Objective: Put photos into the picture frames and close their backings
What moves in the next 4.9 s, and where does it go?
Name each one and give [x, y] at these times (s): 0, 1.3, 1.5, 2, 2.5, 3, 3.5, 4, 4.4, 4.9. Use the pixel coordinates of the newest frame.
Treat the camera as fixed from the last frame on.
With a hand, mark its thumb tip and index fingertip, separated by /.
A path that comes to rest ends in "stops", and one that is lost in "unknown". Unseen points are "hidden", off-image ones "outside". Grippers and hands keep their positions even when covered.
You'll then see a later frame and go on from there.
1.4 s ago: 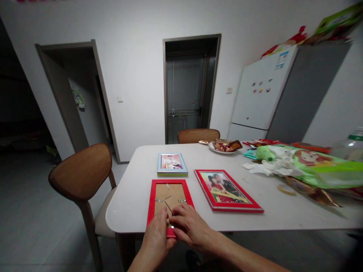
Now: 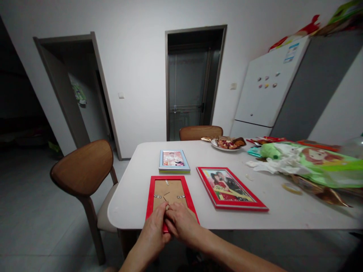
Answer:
red picture frame with purple wedding photo: [170, 198] [180, 184] [193, 181] [228, 184] stops
light blue picture frame: [174, 159] [174, 159] [174, 159] [174, 159] [174, 159] [172, 163] [177, 178] [170, 180] [165, 192] [167, 201]
brown backing board of the blue frame: hidden hidden hidden hidden hidden hidden hidden [170, 178] [167, 193] [168, 200]
pink photo with beige back: [173, 159] [173, 159] [173, 159] [173, 159] [173, 159] [172, 163] [176, 177] hidden hidden hidden
left hand: [165, 232]/[168, 203] [175, 196]/[174, 188] [188, 187]/[176, 175] [224, 203]/[213, 186] [194, 197]/[186, 183] [169, 189]/[166, 177] [176, 202]/[178, 188] [168, 204]/[156, 182] [156, 216]/[148, 198] [159, 229]/[160, 218]
right hand: [166, 220]/[164, 219] [187, 199]/[180, 199] [205, 188]/[200, 184] [240, 180]/[238, 177] [200, 173]/[197, 167] [183, 180]/[179, 175] [193, 183]/[196, 174] [169, 205]/[164, 189] [178, 206]/[172, 200] [182, 199]/[177, 194]

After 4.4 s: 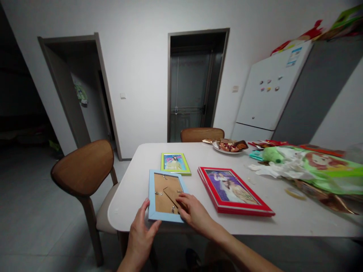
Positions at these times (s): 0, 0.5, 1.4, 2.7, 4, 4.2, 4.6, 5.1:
light blue picture frame: [168, 195] [170, 204] [168, 204] [169, 204] [183, 205] [179, 204] [180, 203] [181, 199]
brown backing board of the blue frame: [168, 195] [169, 203] [170, 201] [168, 202] [145, 194] [133, 201] [136, 204] [130, 205]
pink photo with beige back: hidden hidden hidden hidden [177, 201] [177, 201] [177, 201] [178, 192]
left hand: [158, 219]/[150, 200] [161, 232]/[162, 221] [166, 237]/[166, 223] [168, 236]/[169, 226] [138, 199]/[138, 198] [126, 203]/[126, 202] [128, 207]/[124, 196] [186, 214]/[185, 195]
right hand: [180, 209]/[174, 203] [184, 202]/[179, 196] [158, 201]/[158, 205] [178, 223]/[173, 221] [182, 196]/[180, 186] [191, 199]/[189, 187] [196, 197]/[194, 185] [190, 188]/[192, 172]

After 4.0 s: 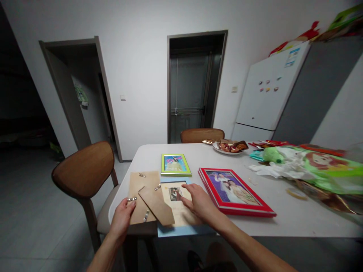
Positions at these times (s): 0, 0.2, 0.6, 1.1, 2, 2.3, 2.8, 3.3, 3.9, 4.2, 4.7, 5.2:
brown backing board of the blue frame: [146, 196] [133, 203] [137, 206] [130, 207] [130, 207] [130, 207] [130, 207] [130, 207] [133, 206] [136, 207] [161, 203] [179, 201]
pink photo with beige back: [177, 202] [177, 202] [177, 202] [178, 193] [154, 205] [153, 202] [169, 194] [183, 203] [179, 205] [182, 204] [182, 204] hidden
left hand: [138, 201]/[139, 200] [126, 205]/[126, 205] [128, 209]/[124, 198] [186, 215]/[185, 197] [145, 221]/[142, 211] [159, 227]/[159, 205] [161, 200]/[162, 193] [172, 227]/[171, 207] [154, 235]/[154, 209] [126, 233]/[126, 212] [160, 226]/[158, 207] [176, 227]/[177, 218]
right hand: [182, 198]/[181, 188] [191, 201]/[189, 189] [197, 199]/[195, 186] [190, 189]/[192, 173] [188, 200]/[185, 189] [167, 201]/[165, 185] [181, 191]/[177, 184] [193, 191]/[187, 184] [177, 198]/[176, 192] [136, 236]/[140, 216] [183, 217]/[172, 207] [197, 219]/[187, 208]

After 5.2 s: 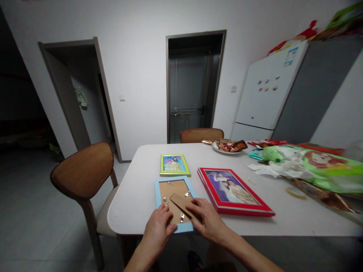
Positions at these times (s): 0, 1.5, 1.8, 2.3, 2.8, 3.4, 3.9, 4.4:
light blue picture frame: [176, 202] [177, 205] [176, 206] [177, 207] [177, 208] [175, 206] [181, 184] [227, 170]
brown backing board of the blue frame: [176, 201] [176, 201] [175, 202] [172, 207] [171, 209] [174, 205] [189, 179] hidden
left hand: [175, 227]/[176, 218] [173, 239]/[172, 216] [174, 241]/[172, 218] [173, 244]/[170, 218] [172, 245]/[170, 219] [169, 239]/[169, 218] [183, 208]/[181, 202] [227, 187]/[214, 174]
right hand: [196, 219]/[186, 208] [165, 203]/[166, 209] [164, 206]/[165, 212] [171, 185]/[173, 186] [172, 189]/[172, 192] [181, 235]/[176, 234] [202, 198]/[197, 193] [246, 178]/[239, 168]

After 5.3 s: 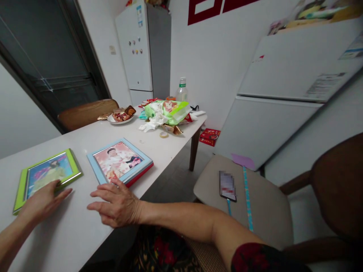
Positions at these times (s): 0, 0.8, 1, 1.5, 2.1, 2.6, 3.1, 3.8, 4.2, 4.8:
lime green picture frame: hidden [24, 263] outside [39, 268] outside outside [45, 269] [53, 262] [48, 265] outside
right hand: [102, 215]/[90, 209] [94, 232]/[72, 234] [57, 257]/[36, 248] outside/[36, 271] outside outside [54, 252]/[52, 251] [43, 230]/[51, 228] [36, 236]/[35, 237] [50, 269]/[48, 256]

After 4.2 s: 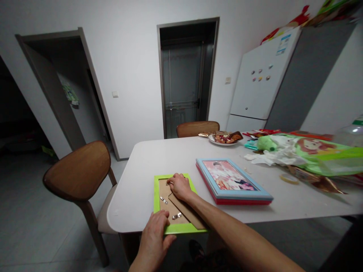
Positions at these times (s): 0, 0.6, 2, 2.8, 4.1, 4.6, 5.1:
lime green picture frame: [176, 202] [176, 203] [178, 199] [178, 203] [183, 240] stops
brown backing board of the green frame: [175, 201] [175, 203] [119, 215] stops
blue photo of woman in yellow dress: hidden hidden [177, 192] [148, 200] [160, 190] [170, 186] [173, 194]
left hand: [170, 236]/[172, 226] [170, 234]/[172, 221] [175, 216]/[172, 198] [136, 215]/[133, 205] [142, 199]/[138, 190] [152, 200]/[148, 190] [177, 222]/[175, 209]
right hand: [171, 183]/[168, 183] [180, 204]/[177, 197] [192, 189]/[192, 173] [193, 193]/[191, 185] [170, 195]/[163, 195] unknown

